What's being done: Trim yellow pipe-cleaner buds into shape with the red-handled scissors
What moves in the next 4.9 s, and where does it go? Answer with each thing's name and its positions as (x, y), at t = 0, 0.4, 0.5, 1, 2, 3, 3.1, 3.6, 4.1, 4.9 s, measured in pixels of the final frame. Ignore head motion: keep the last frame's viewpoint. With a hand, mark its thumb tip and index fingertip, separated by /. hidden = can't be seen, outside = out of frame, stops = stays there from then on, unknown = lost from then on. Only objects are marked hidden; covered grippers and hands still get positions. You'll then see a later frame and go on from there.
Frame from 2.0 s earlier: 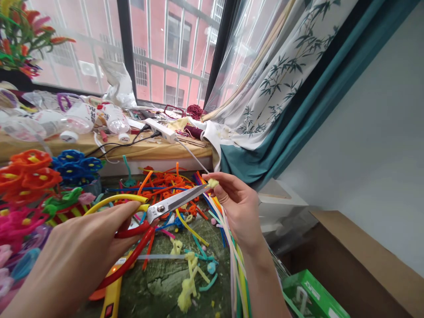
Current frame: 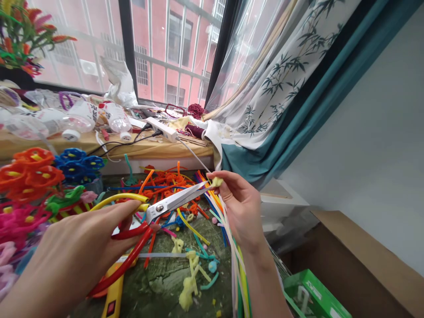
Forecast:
red and yellow handled scissors: (156, 210) (159, 212) (159, 212) (159, 214) (158, 214) (151, 207) (151, 204) (156, 212) (158, 213) (159, 216)
left hand: (128, 219)/(142, 210) (131, 223)/(149, 213) (130, 223)/(149, 213) (133, 228)/(147, 222) (126, 228)/(143, 223) (132, 217)/(131, 208) (127, 216)/(129, 206) (127, 221)/(140, 208) (133, 223)/(143, 215) (148, 228)/(142, 231)
right hand: (216, 179)/(215, 176) (215, 183)/(216, 178) (215, 183)/(216, 177) (216, 183)/(219, 178) (217, 183)/(220, 177) (216, 184)/(220, 176) (216, 184)/(221, 174) (215, 186)/(218, 179) (215, 187)/(218, 184) (215, 187)/(224, 182)

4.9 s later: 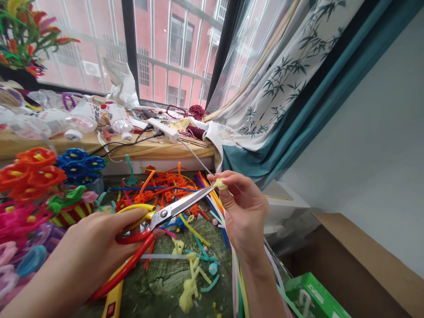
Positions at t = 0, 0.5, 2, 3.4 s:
left hand: (149, 229)/(143, 232) (147, 228)/(136, 239) (140, 228)/(149, 218) (138, 223)/(149, 219)

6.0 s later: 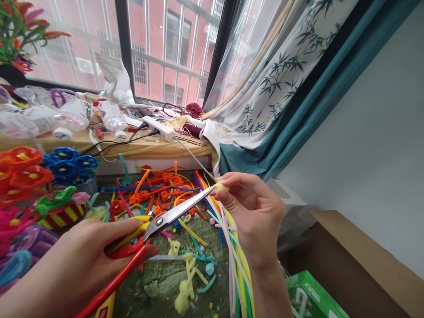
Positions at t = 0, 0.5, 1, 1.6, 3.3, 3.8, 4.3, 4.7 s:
red and yellow handled scissors: (156, 225) (154, 220) (147, 211) (156, 216) (165, 217) (157, 210) (145, 200) (146, 201)
yellow pipe-cleaner bud: (220, 186) (217, 186) (223, 185) (221, 187) (226, 182) (223, 184) (215, 191) (189, 205)
left hand: (152, 246)/(129, 254) (138, 239)/(139, 228) (131, 232)/(134, 217) (152, 224)/(148, 223) (159, 242)/(151, 243) (156, 221)/(147, 222) (155, 219)/(145, 213) (180, 212)/(172, 225)
right hand: (213, 189)/(223, 186) (212, 188)/(222, 186) (217, 189)/(228, 183) (210, 191)/(228, 186) (214, 187)/(232, 182) (219, 183)/(227, 177) (212, 186)/(217, 186) (174, 212)/(191, 200)

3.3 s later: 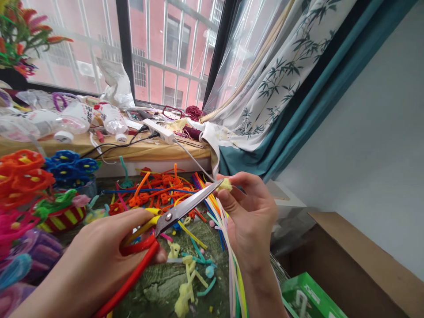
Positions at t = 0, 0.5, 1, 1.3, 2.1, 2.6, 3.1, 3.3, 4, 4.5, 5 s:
red and yellow handled scissors: (166, 219) (158, 212) (146, 202) (148, 203) (138, 196) (128, 194) (147, 200) (152, 201) (178, 220) (177, 220) (176, 224)
yellow pipe-cleaner bud: (225, 185) (223, 186) (215, 193) (189, 207) (184, 218) (179, 208) (202, 192) (221, 187) (242, 185) (240, 184) (236, 186)
left hand: (160, 245)/(151, 245) (157, 223)/(148, 224) (156, 221)/(145, 215) (181, 214)/(172, 227) (175, 209)/(160, 253) (176, 206)/(150, 252) unknown
right hand: (214, 189)/(232, 184) (218, 186)/(226, 179) (212, 188)/(217, 188) (175, 214)/(192, 202) (184, 200)/(177, 213) (160, 232)/(179, 204) (187, 200)/(200, 191) (210, 193)/(219, 185) (225, 189)/(241, 179) (227, 186)/(239, 183) (219, 189)/(236, 183)

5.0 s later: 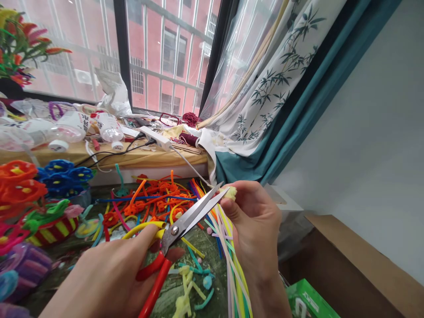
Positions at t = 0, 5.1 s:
red and yellow handled scissors: (172, 233) (130, 229)
yellow pipe-cleaner bud: (230, 193) (174, 238)
left hand: (157, 248)/(151, 260) (169, 240)/(159, 241)
right hand: (213, 198)/(230, 191) (186, 221)/(166, 241)

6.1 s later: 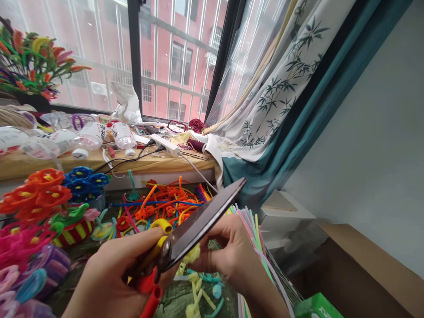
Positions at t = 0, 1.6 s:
right hand: (167, 269)/(192, 263) (167, 252)/(182, 280)

